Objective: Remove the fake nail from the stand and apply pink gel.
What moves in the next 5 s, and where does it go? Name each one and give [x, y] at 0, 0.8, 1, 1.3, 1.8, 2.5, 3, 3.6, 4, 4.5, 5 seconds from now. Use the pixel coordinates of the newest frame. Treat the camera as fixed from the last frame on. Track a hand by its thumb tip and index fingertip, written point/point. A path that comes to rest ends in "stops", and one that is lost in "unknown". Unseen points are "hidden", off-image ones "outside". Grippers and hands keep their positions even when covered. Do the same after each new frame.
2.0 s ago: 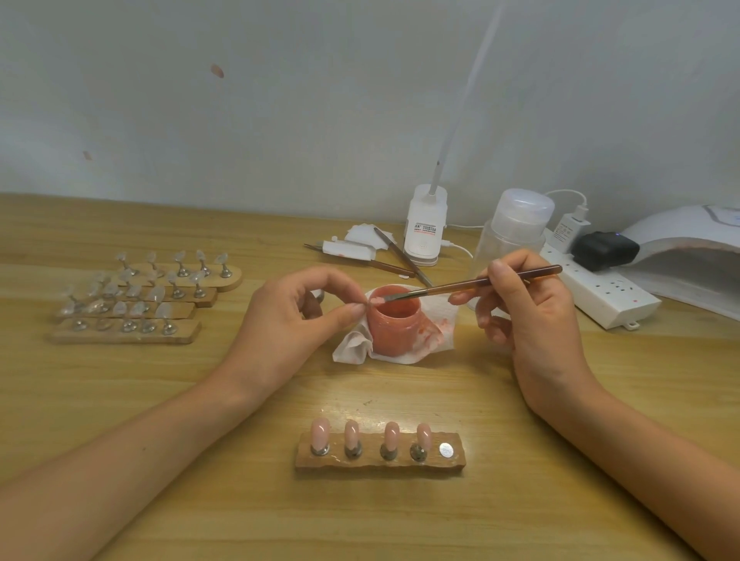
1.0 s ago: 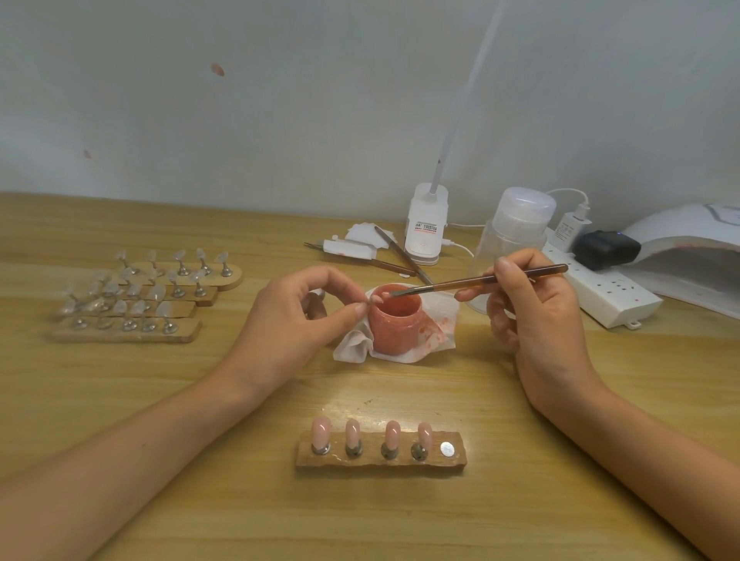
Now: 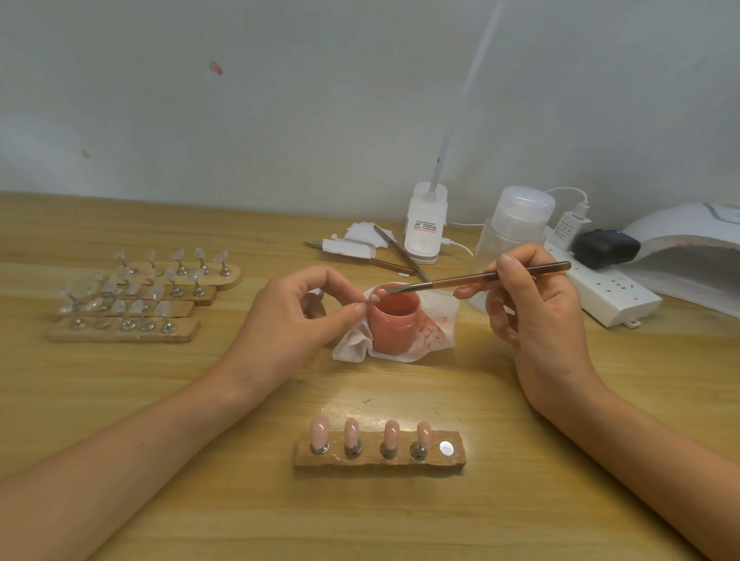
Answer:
brown nail brush: [476, 278] [519, 275] [528, 293] [501, 275] [473, 285] [476, 286] [497, 284] [533, 295] [467, 287] [469, 288] [524, 287]
right hand: [503, 251]/[491, 270] [543, 250]/[537, 262] [543, 272]/[533, 274] [527, 244]/[521, 269] [499, 254]/[496, 281] [506, 254]/[499, 280] [526, 250]/[520, 276] [552, 270]/[547, 277] [501, 259]/[491, 280] [503, 259]/[495, 282] [552, 254]/[548, 278]

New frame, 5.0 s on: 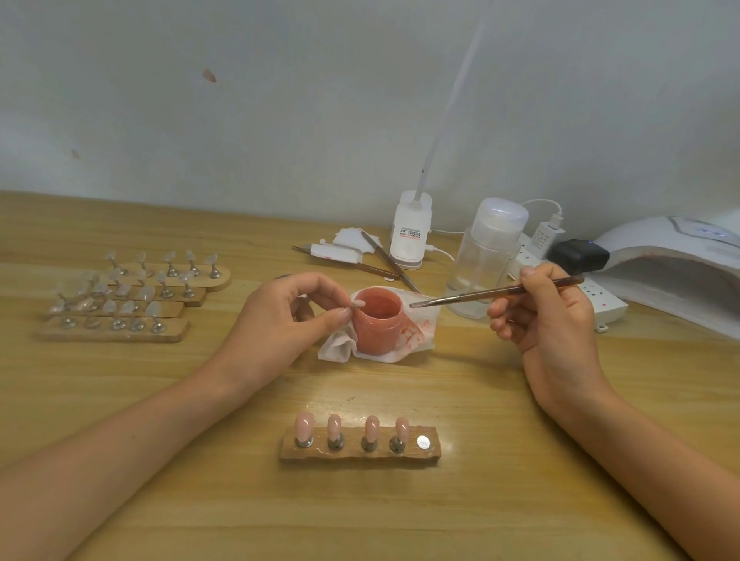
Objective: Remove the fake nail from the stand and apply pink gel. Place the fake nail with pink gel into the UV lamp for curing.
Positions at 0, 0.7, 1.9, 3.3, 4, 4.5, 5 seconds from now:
brown nail brush: [497, 293] [546, 253] [475, 426] stops
pink fake nail on metal peg: [357, 304] [357, 305] [352, 296] [339, 306] [330, 287] [429, 435] [429, 428]
left hand: [350, 313]/[350, 309] [351, 312]/[351, 307] [350, 301]/[346, 290] [332, 303]/[357, 300] [337, 306]/[328, 293] [308, 260]/[324, 300] [321, 274]/[324, 319]
right hand: [524, 262]/[520, 285] [552, 246]/[538, 245] [497, 394]/[467, 359] [334, 316]/[336, 304] [329, 298]/[335, 286] [429, 448]/[429, 442] [409, 471]/[403, 426]

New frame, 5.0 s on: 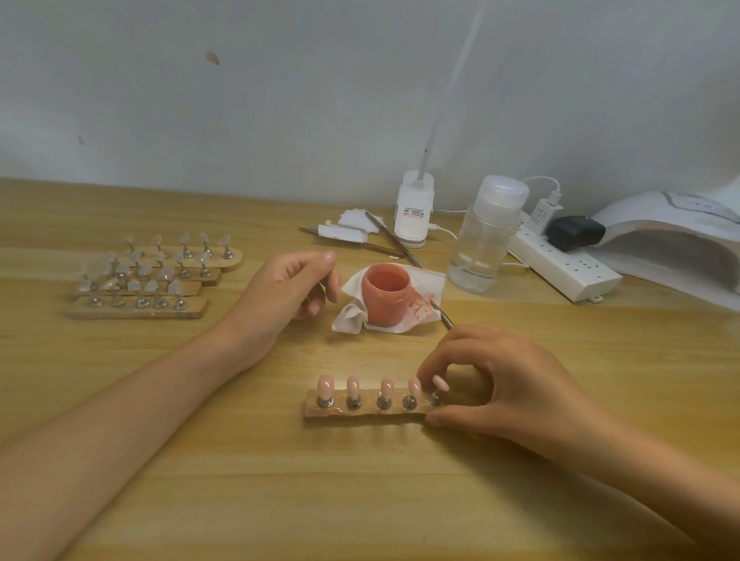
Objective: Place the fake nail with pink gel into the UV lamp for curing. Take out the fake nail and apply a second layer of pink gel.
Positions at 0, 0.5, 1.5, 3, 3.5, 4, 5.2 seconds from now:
brown nail brush: [446, 320] [446, 320] [446, 320] [446, 320] [446, 320] [446, 320] [524, 204]
wooden stand with pink nails: [375, 404] [678, 315] [663, 261] [654, 252] stops
pink fake nail on metal peg: [438, 387] outside hidden hidden hidden hidden hidden
wooden stand with clear nails: [138, 308] [138, 308] [138, 308] [138, 308] [141, 309] [321, 390] [405, 391]
translucent fake nail on metal peg: hidden hidden hidden hidden [86, 290] [272, 375] [363, 375]
left hand: [332, 251]/[337, 293] [455, 320]/[442, 361] [567, 375]/[532, 407] [325, 369]/[313, 386] [100, 327]/[72, 311] [261, 407]/[265, 364] [370, 376]/[361, 371]
right hand: [422, 425]/[415, 387] [709, 351]/[723, 331] [720, 289]/[723, 272] [396, 404]/[361, 390] [188, 307]/[200, 286] [378, 410]/[372, 369] [553, 197]/[542, 195]

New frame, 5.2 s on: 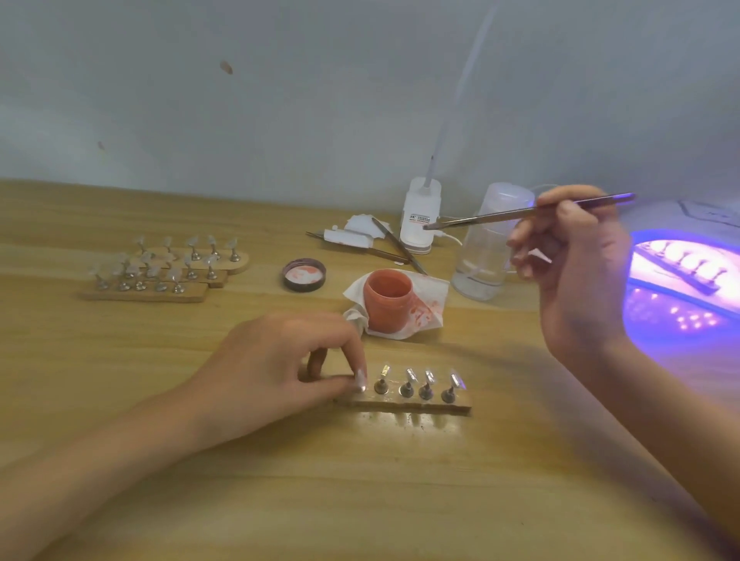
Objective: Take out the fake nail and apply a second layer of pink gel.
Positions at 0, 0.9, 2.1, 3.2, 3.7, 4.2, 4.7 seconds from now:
brown nail brush: [527, 213] [457, 252] [432, 259] [456, 268] [457, 269] [469, 265] [468, 268]
translucent fake nail on metal peg: [360, 381] [361, 263] [366, 282] stops
left hand: [366, 382]/[358, 377] [360, 274]/[354, 272] [362, 291]/[357, 286] stops
right hand: [557, 206]/[546, 204] [460, 236]/[459, 248] [427, 245]/[436, 259] [480, 245]/[478, 262] [478, 245]/[479, 264] [486, 244]/[488, 261] [486, 246]/[489, 263]

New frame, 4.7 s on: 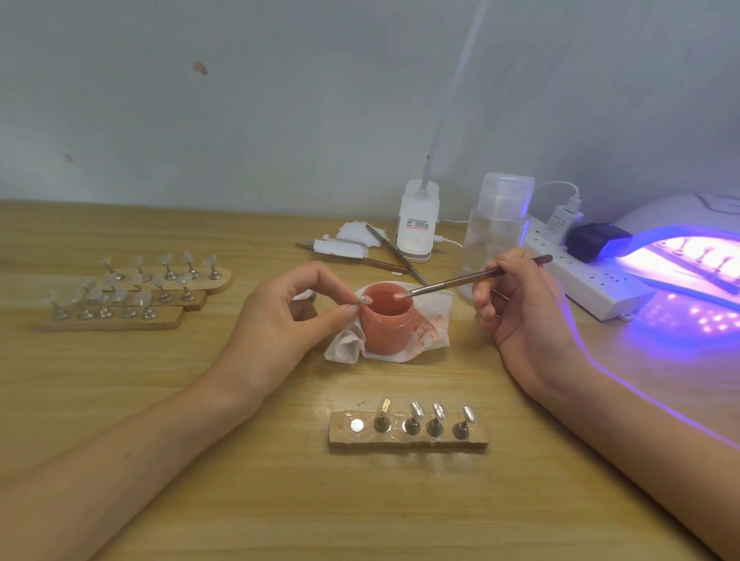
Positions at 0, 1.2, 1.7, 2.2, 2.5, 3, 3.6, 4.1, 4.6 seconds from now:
translucent fake nail on metal peg: [364, 301] [345, 286] [363, 298] stops
left hand: [359, 309]/[353, 307] [336, 288]/[345, 289] [357, 300]/[354, 299] [360, 301]/[355, 302] [359, 302]/[354, 301] [358, 304]/[353, 304] [356, 303]/[351, 305] [358, 304]/[350, 307] [363, 306]/[355, 304]

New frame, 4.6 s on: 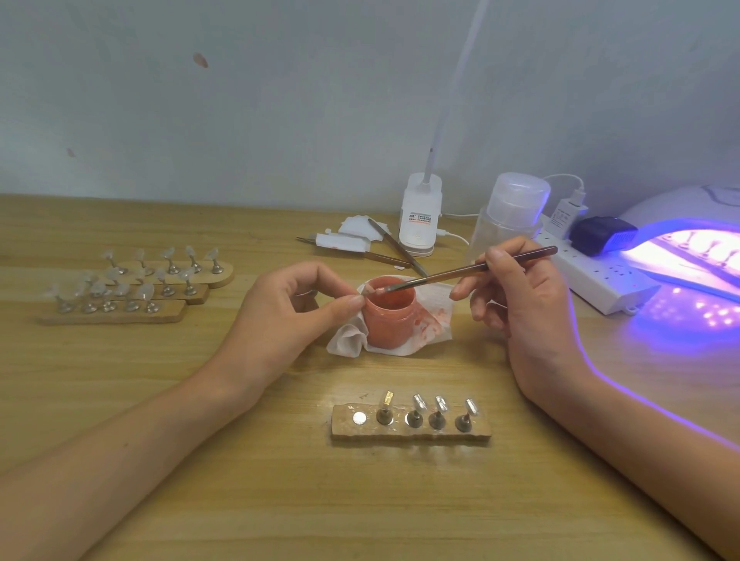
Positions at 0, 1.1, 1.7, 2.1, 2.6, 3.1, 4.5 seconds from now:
brown nail brush: [467, 270] [507, 268] [530, 264] [498, 261] [542, 205] [585, 203] [498, 213]
wooden stand with clear nails: [410, 422] [410, 422] [410, 422] [410, 422] [410, 422] [410, 422] [394, 426]
translucent fake nail on metal peg: [368, 291] [368, 296] [366, 298] [349, 313] [366, 408] [360, 403] [341, 402]
left hand: [365, 299]/[357, 298] [367, 304]/[357, 302] [367, 303]/[357, 302] [353, 326]/[351, 317] [372, 419]/[374, 410] [372, 428]/[369, 411] [353, 448]/[356, 396]
right hand: [488, 243]/[493, 262] [532, 243]/[542, 261] [555, 250]/[555, 254] [518, 230]/[518, 247] [581, 181]/[530, 188] [504, 257]/[549, 163] [492, 206]/[477, 208]

